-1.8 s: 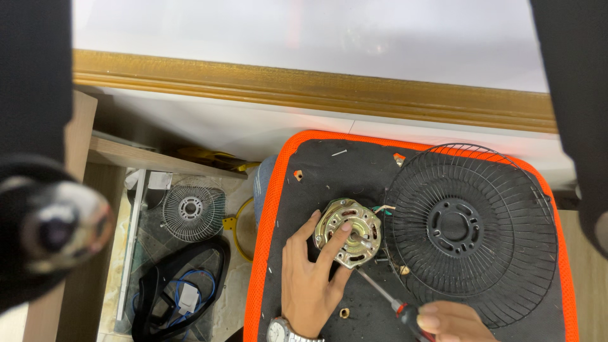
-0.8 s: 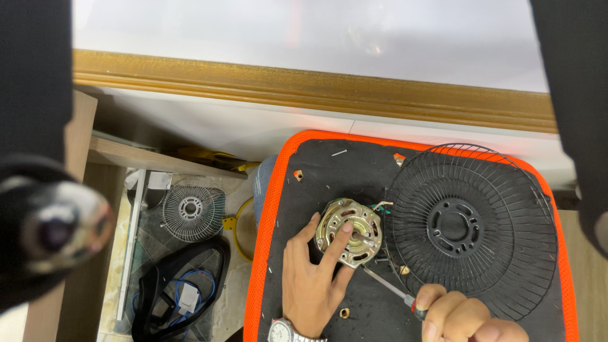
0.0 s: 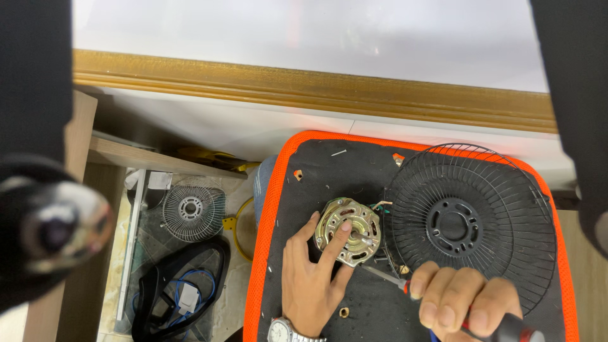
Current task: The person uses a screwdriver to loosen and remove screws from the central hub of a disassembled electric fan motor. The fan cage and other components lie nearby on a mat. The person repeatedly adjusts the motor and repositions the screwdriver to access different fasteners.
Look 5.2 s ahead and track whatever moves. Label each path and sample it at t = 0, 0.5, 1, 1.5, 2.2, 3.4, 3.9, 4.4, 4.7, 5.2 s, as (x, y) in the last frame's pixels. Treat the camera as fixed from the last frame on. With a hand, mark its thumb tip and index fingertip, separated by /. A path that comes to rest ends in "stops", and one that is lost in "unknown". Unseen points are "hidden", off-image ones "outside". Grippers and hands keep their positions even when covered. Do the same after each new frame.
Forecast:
red and black screwdriver: (407, 286) (388, 300) (406, 294) (410, 286) (413, 291) (413, 297) (411, 298) (415, 292) (410, 295) (409, 299)
right hand: (507, 335)/(477, 317) (429, 307)/(432, 328) (489, 341)/(480, 329) outside/(493, 323) (512, 337)/(496, 318) (516, 341)/(499, 328) (510, 341)/(493, 333) (530, 338)/(501, 325) (510, 337)/(492, 335) (513, 337)/(492, 340)

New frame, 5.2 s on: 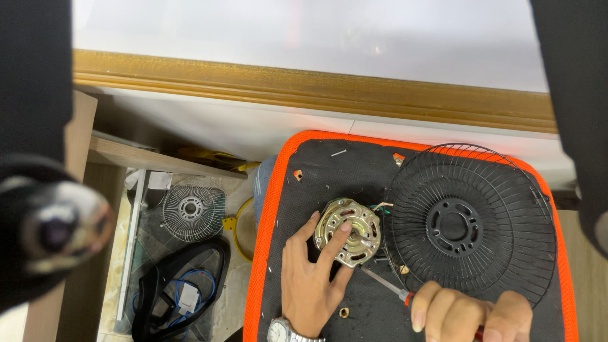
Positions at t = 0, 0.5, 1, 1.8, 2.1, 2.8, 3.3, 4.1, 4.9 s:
right hand: (512, 337)/(491, 340) (516, 341)/(499, 331) (522, 334)/(496, 319) (514, 336)/(495, 333) (499, 323)/outside (505, 335)/outside (506, 341)/(487, 336) (506, 341)/(483, 339) (516, 336)/(497, 320)

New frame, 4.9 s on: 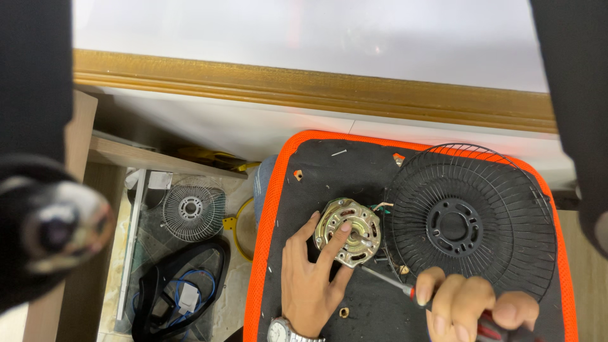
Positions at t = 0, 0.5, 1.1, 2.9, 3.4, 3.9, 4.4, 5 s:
right hand: (517, 334)/(498, 319) (531, 332)/(500, 317) (504, 339)/(493, 329) (473, 281)/(477, 296) (510, 326)/(493, 331) outside/(503, 333) (508, 336)/(495, 329) (519, 338)/(504, 331)

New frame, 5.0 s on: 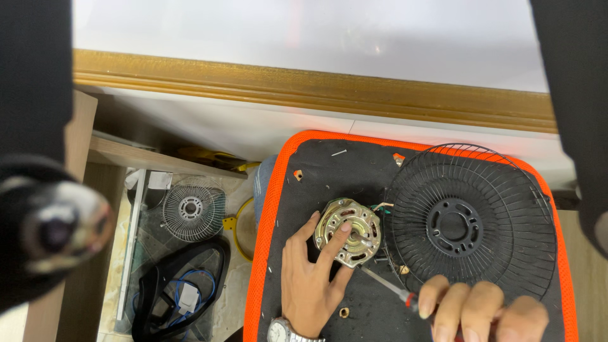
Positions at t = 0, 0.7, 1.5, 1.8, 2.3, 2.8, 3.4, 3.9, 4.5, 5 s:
red and black screwdriver: (413, 302) (414, 296) (415, 297) (414, 292) (410, 294) (417, 295) (414, 298) (437, 304) (440, 299) (439, 299)
right hand: (520, 341)/(505, 333) (517, 341)/(502, 329) (510, 338)/(493, 330) (525, 335)/(492, 335) (506, 339)/(485, 339) (510, 338)/outside outside (513, 337)/(488, 304) (500, 319)/(469, 282) (543, 328)/(478, 285)

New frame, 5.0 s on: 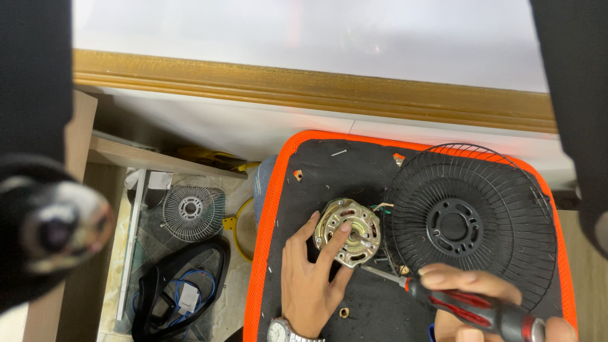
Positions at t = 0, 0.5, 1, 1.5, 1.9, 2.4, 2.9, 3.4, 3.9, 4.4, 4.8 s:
red and black screwdriver: (439, 298) (437, 303) (435, 308) (430, 308) (430, 306) (433, 304) (436, 299) (430, 305) (423, 309) (430, 305) (434, 302)
left hand: (353, 266)/(346, 223) (353, 265)/(346, 223) (351, 267)/(346, 222) (363, 265)/(347, 221) (350, 268)/(347, 221) (350, 269)/(346, 222) (349, 274)/(345, 222) (353, 271)/(342, 219) (345, 266)/(343, 217) (338, 266)/(345, 218) (338, 267)/(346, 219)
right hand: (543, 328)/(478, 285) (462, 329)/(470, 295) (488, 332)/(470, 297) (456, 325)/(470, 300) (462, 329)/(471, 295) (462, 328)/(465, 291) (457, 327)/(468, 294) (454, 326)/(459, 298) (453, 323)/(460, 295) (462, 330)/(472, 292) (534, 323)/(474, 296)

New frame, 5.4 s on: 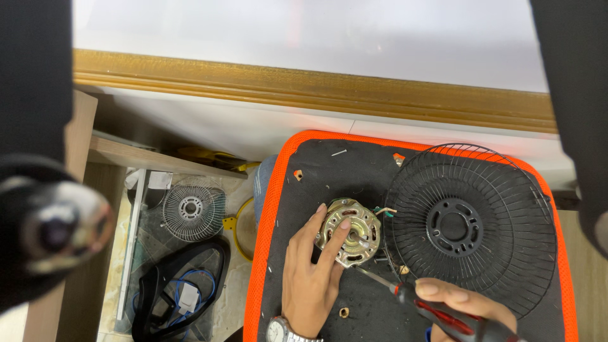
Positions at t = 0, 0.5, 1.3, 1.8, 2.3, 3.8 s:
right hand: (468, 325)/(463, 293) (471, 329)/(471, 300) (457, 329)/(470, 301) (444, 329)/(473, 306) (455, 330)/(472, 302) (467, 333)/(478, 307)

